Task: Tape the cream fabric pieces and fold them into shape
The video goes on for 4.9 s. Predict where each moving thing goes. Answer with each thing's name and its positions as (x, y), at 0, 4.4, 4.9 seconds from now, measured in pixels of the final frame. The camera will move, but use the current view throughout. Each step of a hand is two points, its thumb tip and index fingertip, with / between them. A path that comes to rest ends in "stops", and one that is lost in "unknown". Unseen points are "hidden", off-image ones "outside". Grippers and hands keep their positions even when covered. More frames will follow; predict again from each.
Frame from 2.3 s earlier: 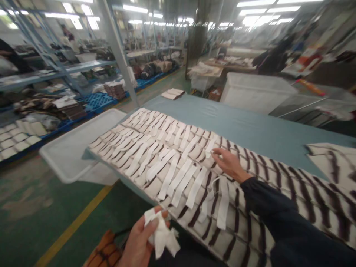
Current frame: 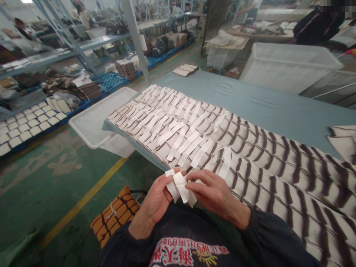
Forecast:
right hand: (195, 185)/(186, 189) (217, 110)/(214, 112) (213, 115)/(206, 121)

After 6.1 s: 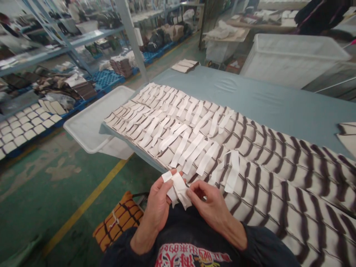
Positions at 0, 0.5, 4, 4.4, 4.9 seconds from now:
bunch of white tape strips: (178, 188) (182, 190) (193, 194) (190, 195) (188, 200)
left hand: (174, 179)/(175, 171) (180, 188)/(179, 179) (193, 186)/(191, 183) (188, 182)/(185, 174) (183, 190)/(180, 178)
right hand: (187, 193)/(191, 196) (193, 185)/(196, 195) (256, 141)/(254, 143) (207, 190)/(206, 191) (196, 199)/(199, 204)

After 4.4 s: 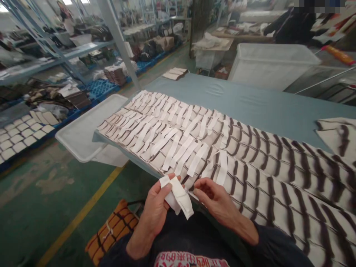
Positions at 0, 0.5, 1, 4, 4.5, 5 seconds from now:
bunch of white tape strips: (177, 195) (175, 200) (175, 199) hidden hidden (183, 200)
white tape strip: hidden hidden hidden (250, 111) (236, 132) (236, 135)
left hand: (174, 183)/(173, 176) (169, 191)/(168, 180) (173, 197)/(170, 182) unknown
right hand: (194, 190)/(194, 191) (183, 199)/(187, 204) (187, 194)/(192, 202) (255, 108)/(252, 110) (239, 137)/(235, 139) (240, 151)/(238, 153)

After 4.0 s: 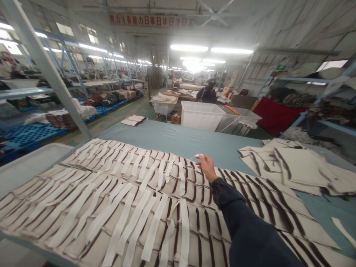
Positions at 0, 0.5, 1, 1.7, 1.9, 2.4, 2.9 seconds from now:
white tape strip: (196, 157) (191, 178) (191, 182) stops
right hand: (199, 154)/(198, 155) (195, 182)/(193, 184) (196, 204)/(195, 205) outside outside outside outside

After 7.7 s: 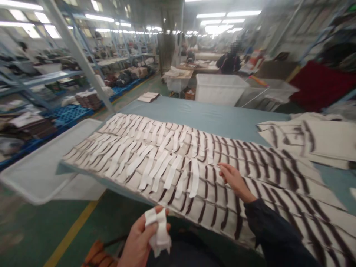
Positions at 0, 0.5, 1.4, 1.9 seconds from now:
bunch of white tape strips: (159, 230) (148, 235) (151, 231) (149, 222)
white tape strip: (210, 149) (210, 149) (210, 149) (164, 212)
left hand: (160, 222)/(158, 212) (148, 225)/(145, 207) (144, 223)/(143, 207) (147, 215)/(144, 204)
right hand: (217, 168)/(216, 167) (170, 229)/(169, 223) (165, 223)/(163, 248) (165, 222)/(168, 216)

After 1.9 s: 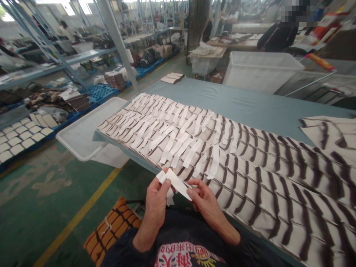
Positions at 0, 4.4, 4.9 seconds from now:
bunch of white tape strips: (172, 184) (186, 184) (180, 180)
white tape strip: (179, 184) (237, 135) (237, 135)
white tape strip: (179, 184) (247, 139) (247, 139)
left hand: (173, 178)/(168, 170) (190, 176)/(185, 174) (176, 171)/(175, 165)
right hand: (188, 187)/(188, 185) (261, 144)/(256, 149) (197, 183)/(196, 181)

